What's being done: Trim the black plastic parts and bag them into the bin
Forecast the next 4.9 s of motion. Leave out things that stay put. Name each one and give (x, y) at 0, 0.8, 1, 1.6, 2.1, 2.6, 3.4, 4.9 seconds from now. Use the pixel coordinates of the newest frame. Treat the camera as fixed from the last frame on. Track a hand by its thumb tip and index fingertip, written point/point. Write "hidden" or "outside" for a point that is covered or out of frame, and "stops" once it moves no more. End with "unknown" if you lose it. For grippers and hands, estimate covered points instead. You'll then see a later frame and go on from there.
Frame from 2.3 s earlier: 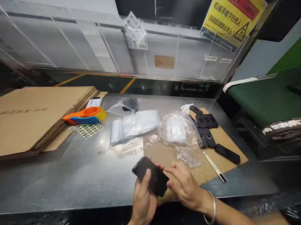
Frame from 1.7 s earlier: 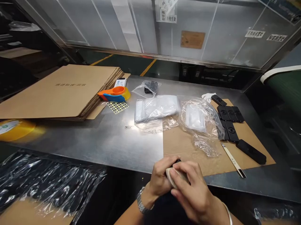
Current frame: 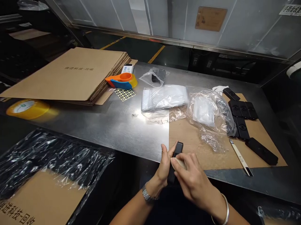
black plastic shell: (175, 161) (174, 154) (173, 153) (178, 162) (178, 162) (176, 162) (168, 148) (152, 152)
beige wedge-shaped sponge: (185, 147) (195, 141) (198, 144) stops
cream-handled trimming knife: (241, 157) (241, 157) (241, 157) (241, 157) (241, 157) (241, 157) (193, 189) (178, 181)
left hand: (165, 143)/(182, 143) (176, 143)/(161, 133) (176, 146)/(163, 134) (170, 145)/(187, 152) (172, 147)/(186, 153) (171, 145)/(184, 150) (156, 136)/(172, 139) (131, 154)/(146, 135)
right hand: (180, 168)/(171, 156) (195, 145)/(194, 136) (183, 158)/(186, 141) (185, 168)/(183, 153) (196, 166)/(192, 161) (216, 152)/(213, 148) (187, 188)/(186, 198) (182, 185)/(175, 168)

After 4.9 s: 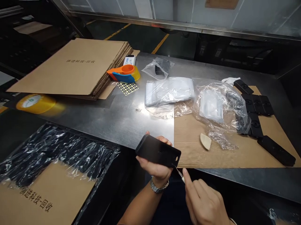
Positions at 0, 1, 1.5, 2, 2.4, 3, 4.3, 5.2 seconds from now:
black plastic shell: (158, 152) (157, 156) (164, 148) (166, 150) (166, 151) (168, 151) (172, 148) (185, 172)
cream-handled trimming knife: (185, 182) (185, 184) (197, 169) (194, 176) (194, 177) (195, 175) (197, 199) (209, 162)
left hand: (135, 154)/(151, 133) (129, 169)/(146, 139) (149, 137)/(167, 136) (152, 136)/(171, 138) (150, 138)/(166, 130) (157, 134)/(175, 140) (162, 131)/(178, 133) (182, 149)/(196, 163)
right hand: (191, 187)/(183, 168) (193, 187)/(184, 171) (202, 173)/(193, 157) (196, 180)/(189, 165) (195, 180)/(189, 165) (196, 175)/(193, 174) (188, 182)/(185, 194) (197, 152)/(194, 150)

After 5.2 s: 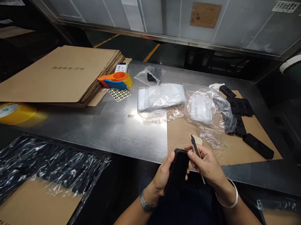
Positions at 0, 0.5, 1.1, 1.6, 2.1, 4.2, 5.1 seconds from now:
black plastic shell: (177, 172) (179, 170) (176, 174) (175, 176) (174, 170) (182, 142) (182, 143)
cream-handled trimming knife: (198, 158) (199, 164) (199, 164) (196, 161) (197, 159) (234, 147) (236, 148)
left hand: (174, 150)/(188, 163) (177, 157)/(185, 175) (175, 153)/(190, 164) (175, 152)/(188, 168) (172, 149)/(187, 158) (178, 131)/(177, 127) (174, 139)/(171, 130)
right hand: (188, 151)/(185, 150) (185, 159)/(184, 157) (188, 155)/(184, 153) (186, 151)/(184, 151) (189, 150)/(186, 150) (232, 143)/(230, 136) (189, 135)/(189, 135)

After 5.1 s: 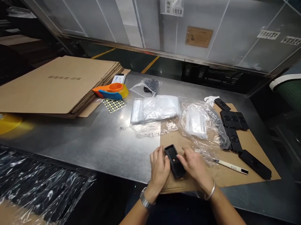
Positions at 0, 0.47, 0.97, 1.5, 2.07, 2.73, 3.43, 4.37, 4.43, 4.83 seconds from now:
black plastic shell: (174, 161) (168, 171) (166, 186) (167, 205) (168, 204) (168, 195) (172, 161) (173, 158) stops
small clear plastic bag: hidden hidden hidden hidden hidden hidden (196, 122) (198, 122) (198, 122) (200, 129)
left hand: (166, 156)/(164, 146) (165, 160)/(169, 153) (167, 168)/(174, 164) (169, 179)/(179, 180) (169, 181)/(178, 179) unknown
right hand: (182, 152)/(183, 151) (174, 167)/(174, 169) (158, 202)/(165, 161) (175, 179)/(170, 172) (181, 172)/(175, 168) (175, 170)/(181, 188) (199, 134)/(198, 132) (201, 130)/(201, 129) (203, 130)/(203, 131) (207, 136)/(207, 138)

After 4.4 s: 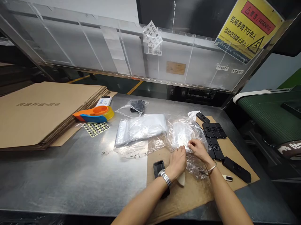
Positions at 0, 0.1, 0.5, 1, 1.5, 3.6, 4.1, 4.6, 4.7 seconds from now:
black plastic shell: (161, 177) (161, 177) (161, 177) (161, 177) (172, 186) hidden hidden hidden hidden
small clear plastic bag: (182, 136) (182, 137) (184, 142) (158, 157) (141, 166) hidden hidden hidden hidden
black plastic shell: (293, 109) (293, 109) (293, 109) (293, 109) (293, 109) (293, 109) (293, 109) (245, 119) (198, 153)
left hand: (184, 156)/(187, 147) (184, 153)/(187, 148) (184, 150)/(185, 156) (146, 160)/(152, 154) (148, 176)/(152, 172) unknown
right hand: (186, 144)/(186, 142) (187, 144)/(187, 144) (190, 149)/(191, 151) (176, 169)/(174, 165) (176, 194)/(174, 197) unknown

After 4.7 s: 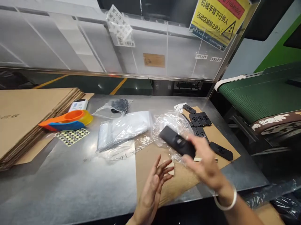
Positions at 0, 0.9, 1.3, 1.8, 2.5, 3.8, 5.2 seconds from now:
beige wedge-shaped sponge: (171, 167) (132, 217) (143, 200) (152, 208) (135, 197) (170, 168) (170, 168)
cream-handled trimming knife: (200, 159) (200, 159) (200, 159) (200, 159) (200, 159) (200, 159) (185, 183)
black plastic shell: (178, 142) (138, 211) (141, 212) (135, 197) (143, 190) (150, 190) (129, 188)
left hand: (155, 172)/(162, 157) (145, 208)/(149, 198) (145, 214)/(151, 200) (136, 189)/(140, 174) (128, 185)/(149, 178) (143, 190)/(137, 171) (112, 182)/(130, 168)
right hand: (185, 154)/(186, 135) (148, 219)/(132, 202) (148, 217)/(131, 201) (156, 215)/(149, 197) (138, 207)/(131, 193) (154, 187)/(150, 176) (181, 187)/(180, 173)

